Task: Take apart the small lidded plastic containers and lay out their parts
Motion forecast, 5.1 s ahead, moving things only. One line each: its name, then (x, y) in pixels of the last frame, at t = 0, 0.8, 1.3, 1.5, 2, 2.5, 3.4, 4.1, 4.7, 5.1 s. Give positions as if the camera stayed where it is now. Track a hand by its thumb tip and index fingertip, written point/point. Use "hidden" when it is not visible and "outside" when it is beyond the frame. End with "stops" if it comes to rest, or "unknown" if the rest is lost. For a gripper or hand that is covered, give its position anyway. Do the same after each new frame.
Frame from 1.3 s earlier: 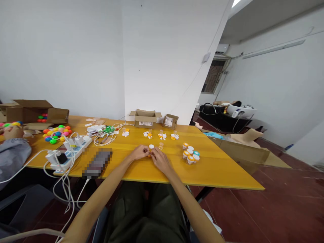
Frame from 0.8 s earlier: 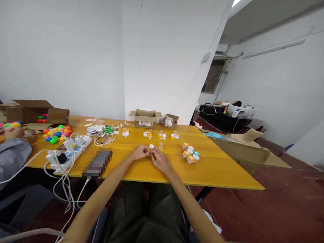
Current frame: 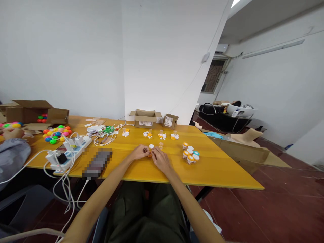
orange plastic lid ring: (150, 154) (150, 154) (150, 154) (150, 154) (149, 154) (149, 154) (144, 146) (145, 150) stops
left hand: (151, 153)/(148, 156) (150, 153)/(148, 156) (151, 152)/(147, 155) (150, 152)/(147, 156) (150, 152)/(149, 156) (150, 158)/(150, 155) (145, 147)/(144, 147) (145, 151)/(144, 151) (152, 155)/(150, 154) (152, 154)/(151, 155)

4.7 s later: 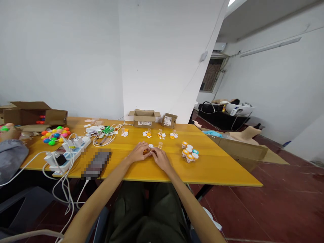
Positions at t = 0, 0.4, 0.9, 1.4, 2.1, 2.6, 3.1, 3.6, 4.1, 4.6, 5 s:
orange plastic lid ring: (145, 152) (145, 152) (145, 152) (144, 151) (145, 151) (145, 150) (145, 150) (144, 150) (143, 146) (141, 145) (140, 144)
left hand: (151, 154)/(149, 154) (151, 154)/(150, 154) (151, 154)/(150, 155) (149, 153)/(149, 153) (148, 153)/(150, 152) (148, 148)/(146, 142) (140, 140)/(141, 140) (138, 140)/(140, 141) (136, 139)/(137, 140) (138, 142)/(138, 141) (140, 142)/(138, 142)
right hand: (151, 152)/(148, 155) (151, 152)/(149, 154) (152, 152)/(149, 154) (152, 152)/(149, 155) (160, 146)/(157, 146) (152, 142)/(151, 143) (144, 148)/(148, 146) (141, 150)/(146, 142) (140, 148)/(142, 146) (138, 146)/(138, 144) (137, 147)/(138, 144)

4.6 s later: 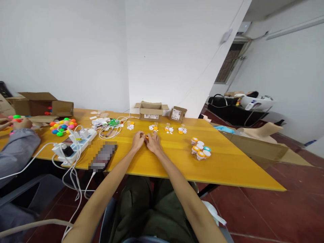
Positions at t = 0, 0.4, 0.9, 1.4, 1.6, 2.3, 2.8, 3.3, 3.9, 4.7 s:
orange plastic lid ring: (146, 138) (146, 137) hidden hidden hidden hidden (139, 126) stops
left hand: (144, 135)/(144, 135) (145, 135)/(144, 136) (141, 135)/(140, 132) (139, 135)/(138, 132) (139, 136)/(138, 132) (140, 137)/(139, 132) (140, 136)/(140, 133) (140, 136)/(140, 133) (140, 136)/(140, 133) (142, 137)/(142, 130)
right hand: (143, 140)/(144, 138) (143, 141)/(144, 138) (141, 137)/(141, 136) (138, 131)/(139, 130) (138, 128)/(139, 127) (137, 126)/(138, 125) (137, 125)/(139, 124) (143, 122)/(144, 119) (148, 122)/(148, 121) (145, 136)/(144, 133)

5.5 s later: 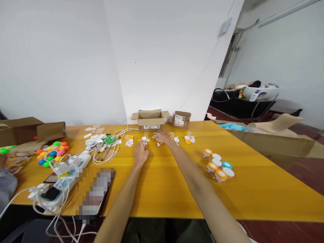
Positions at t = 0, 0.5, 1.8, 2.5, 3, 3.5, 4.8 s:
orange and white container lid: (213, 166) (213, 166) (209, 162) (174, 163) (166, 160) (168, 163) (168, 166)
clear plastic cup: (211, 170) (211, 170) (207, 167) (172, 167) (164, 163) stops
left hand: (143, 150)/(144, 142) (145, 149)/(144, 142) (157, 154)/(159, 152) (172, 173)/(170, 165) (169, 165)/(165, 162) (167, 165)/(166, 159) (168, 162)/(167, 163)
right hand: (153, 137)/(152, 135) (155, 139)/(155, 139) (206, 164)/(199, 158) (171, 165)/(171, 162) (161, 160)/(164, 159) (163, 166)/(166, 161) (163, 170)/(166, 164)

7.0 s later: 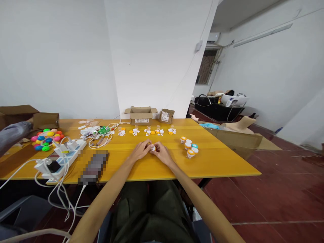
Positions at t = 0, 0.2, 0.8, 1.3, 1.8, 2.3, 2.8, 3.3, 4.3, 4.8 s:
clear plastic cup: hidden hidden hidden hidden hidden hidden hidden (149, 145) (139, 142) (137, 142)
left hand: (152, 145)/(152, 146) (152, 146)/(153, 146) (152, 145)/(151, 148) (152, 146)/(152, 148) (153, 146)/(152, 146) (152, 145)/(151, 149) (153, 145)/(151, 148) (151, 143)/(149, 148) (141, 143)/(141, 143) (136, 143)/(136, 141)

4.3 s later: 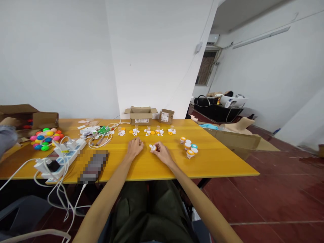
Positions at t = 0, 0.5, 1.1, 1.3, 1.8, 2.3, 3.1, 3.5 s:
left hand: (141, 143)/(141, 143) (136, 143)/(136, 141) (152, 148)/(154, 148) (152, 148)/(153, 148) (152, 147)/(153, 150) (152, 147)/(154, 151) (150, 143)/(152, 144) (151, 143)/(154, 144)

